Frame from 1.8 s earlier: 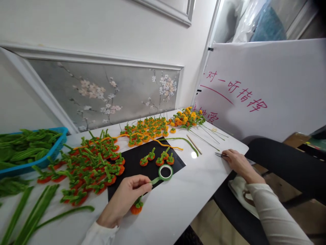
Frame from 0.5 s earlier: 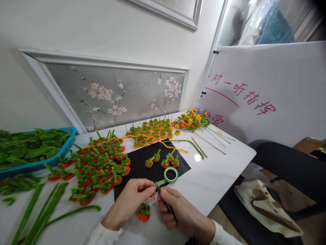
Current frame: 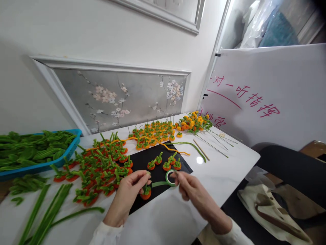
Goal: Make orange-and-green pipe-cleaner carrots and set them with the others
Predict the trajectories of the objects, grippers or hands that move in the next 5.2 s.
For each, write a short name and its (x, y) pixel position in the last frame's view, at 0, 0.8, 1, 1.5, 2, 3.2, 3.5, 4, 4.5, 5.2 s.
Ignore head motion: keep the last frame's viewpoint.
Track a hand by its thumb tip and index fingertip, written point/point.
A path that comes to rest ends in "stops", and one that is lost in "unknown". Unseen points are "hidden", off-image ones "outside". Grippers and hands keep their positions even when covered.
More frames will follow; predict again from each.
metal thread snips: (180, 187) (191, 168) stops
orange-and-green pipe-cleaner carrot: (146, 192) (150, 163) hidden hidden hidden hidden (141, 186) (144, 178) (144, 180) (144, 183)
left hand: (152, 175)/(152, 175) (150, 164)/(152, 165) (145, 165)/(150, 168) (146, 168)/(149, 164) (146, 172)/(153, 167) (145, 177)/(145, 186) (152, 171)/(153, 179) (149, 171)/(148, 184) (151, 169)/(152, 176) (154, 167)/(157, 175)
right hand: (179, 173)/(174, 180) (154, 163)/(152, 156) (145, 165)/(146, 165) (148, 164)/(150, 166) (146, 170)/(152, 172) (148, 175)/(153, 175) (156, 170)/(160, 171) (154, 169)/(155, 170) (150, 163)/(153, 167) (152, 161)/(151, 166)

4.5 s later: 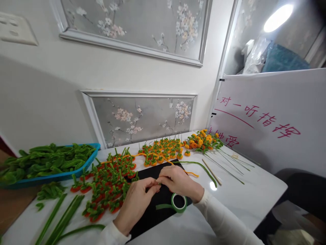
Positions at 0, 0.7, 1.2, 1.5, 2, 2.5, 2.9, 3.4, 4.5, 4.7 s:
orange-and-green pipe-cleaner carrot: (152, 196) (152, 199) (152, 197) (153, 199) (159, 191) (160, 190) (157, 187) (157, 184) (162, 190) (162, 192)
left hand: (159, 185)/(160, 193) (162, 183)/(164, 193) (165, 189)/(159, 192) (165, 187)/(163, 195) (159, 188)/(161, 183) (161, 183)/(162, 180) (158, 182)/(160, 179) (166, 185)/(161, 178) (167, 184)/(169, 188) (165, 184)/(167, 191)
right hand: (159, 179)/(161, 184) (160, 177)/(160, 183) (160, 180)/(159, 182) (161, 179)/(161, 185) (166, 174)/(166, 180) (160, 183)/(165, 186) (162, 181)/(163, 184) (160, 181)/(164, 185) (161, 177)/(161, 182) (160, 178)/(159, 182)

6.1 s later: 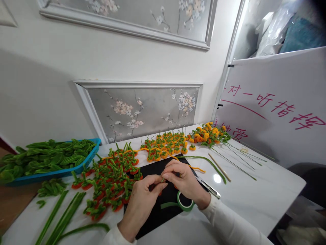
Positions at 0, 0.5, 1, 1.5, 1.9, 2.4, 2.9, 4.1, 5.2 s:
orange-and-green pipe-cleaner carrot: (160, 191) (162, 196) (161, 195) (165, 186) (161, 192) (140, 157) (142, 149) (145, 146) (145, 146)
orange pipe cleaner: (143, 149) (143, 149) (143, 149) (143, 149) (143, 149) (143, 149) (143, 149) (132, 149) (179, 203)
orange pipe cleaner: (178, 159) (178, 159) (178, 159) (178, 159) (178, 159) hidden hidden (176, 162) (255, 146)
left hand: (166, 182)/(166, 186) (168, 182)/(169, 195) (168, 184)/(171, 181) (155, 172)/(160, 168) (161, 191)/(161, 183) (159, 192)/(160, 184) (159, 194)/(165, 189) (161, 195)/(168, 192) (154, 179)/(171, 179)
right hand: (163, 175)/(161, 177) (162, 180)/(164, 185) (163, 175)/(165, 181) (170, 167)/(172, 173) (162, 177)/(161, 182) (141, 149)/(141, 152) (144, 151)/(146, 151) (155, 144)/(155, 144) (233, 134)/(232, 138)

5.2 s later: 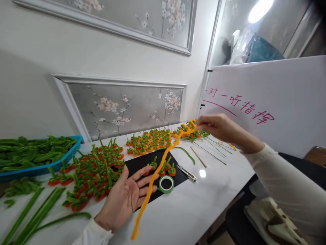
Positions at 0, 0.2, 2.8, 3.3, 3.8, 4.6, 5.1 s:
orange pipe cleaner: (152, 180) (163, 180) hidden hidden (130, 205) (140, 178) (137, 184)
orange pipe cleaner: (214, 133) (241, 151) (208, 139) (202, 152) (181, 187) (152, 181) (183, 181)
left hand: (134, 167)/(151, 168) (152, 184)/(162, 187) unknown
right hand: (199, 125)/(199, 129) (200, 144)/(199, 149) (219, 137)/(212, 139) (214, 149)/(203, 149) (184, 187)/(180, 186) (157, 180)/(153, 184) (150, 182)/(152, 189)

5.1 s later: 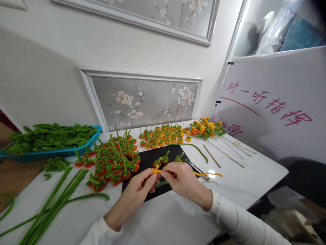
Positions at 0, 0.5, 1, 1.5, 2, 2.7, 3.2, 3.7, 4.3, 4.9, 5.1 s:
orange pipe cleaner: (154, 171) (156, 176) (138, 205) (124, 225) hidden hidden (117, 231) (123, 228) (129, 224) (136, 215) (138, 217)
orange pipe cleaner: (198, 175) (161, 170) (198, 174) (199, 173) (200, 174) (207, 185) (194, 163) (201, 179) (196, 161) (196, 159) (199, 158)
left hand: (158, 175)/(158, 184) (158, 173)/(158, 187) (155, 178)/(155, 193) (161, 180)/(159, 193) (156, 183)/(151, 198) (146, 185)/(154, 189) (159, 183)/(159, 194) (152, 185)/(157, 190) (163, 184)/(161, 195) (158, 183)/(161, 200) (160, 186)/(162, 198)
right hand: (163, 172)/(164, 179) (160, 174)/(156, 175) (164, 178)/(155, 179) (166, 178)/(154, 179) (164, 178)/(160, 182) (165, 180)/(164, 186) (164, 179)/(157, 180) (166, 179)/(166, 185) (168, 178)/(165, 183) (163, 182)/(165, 184) (164, 185)/(162, 185)

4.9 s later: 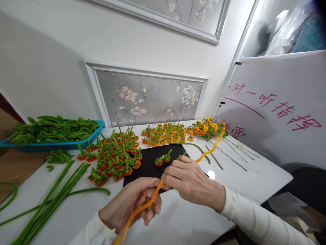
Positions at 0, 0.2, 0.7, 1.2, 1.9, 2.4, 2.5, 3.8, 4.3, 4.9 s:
orange pipe cleaner: (138, 212) (139, 214) (130, 231) (145, 216) (161, 182) (143, 220) (142, 219) (164, 184) (163, 189) (104, 192)
orange pipe cleaner: (201, 159) (203, 158) (203, 158) (208, 157) (200, 160) (198, 157) (198, 161) (220, 182) (201, 162) (203, 199)
left hand: (161, 180)/(163, 198) (162, 184)/(164, 196) (166, 192)/(165, 199) (167, 187)/(161, 201) (161, 184)/(163, 191) (165, 185)/(165, 195) (165, 183)/(164, 195) (163, 183)/(165, 194) (166, 191)/(161, 204) (157, 190)/(164, 185)
right hand: (165, 180)/(167, 182) (167, 183)/(165, 183) (166, 185)/(166, 186) (170, 189)/(166, 188) (173, 181)/(172, 185) (171, 174)/(168, 180) (169, 175)/(166, 179) (169, 180)/(167, 186) (169, 182)/(165, 186) (169, 190)/(175, 199)

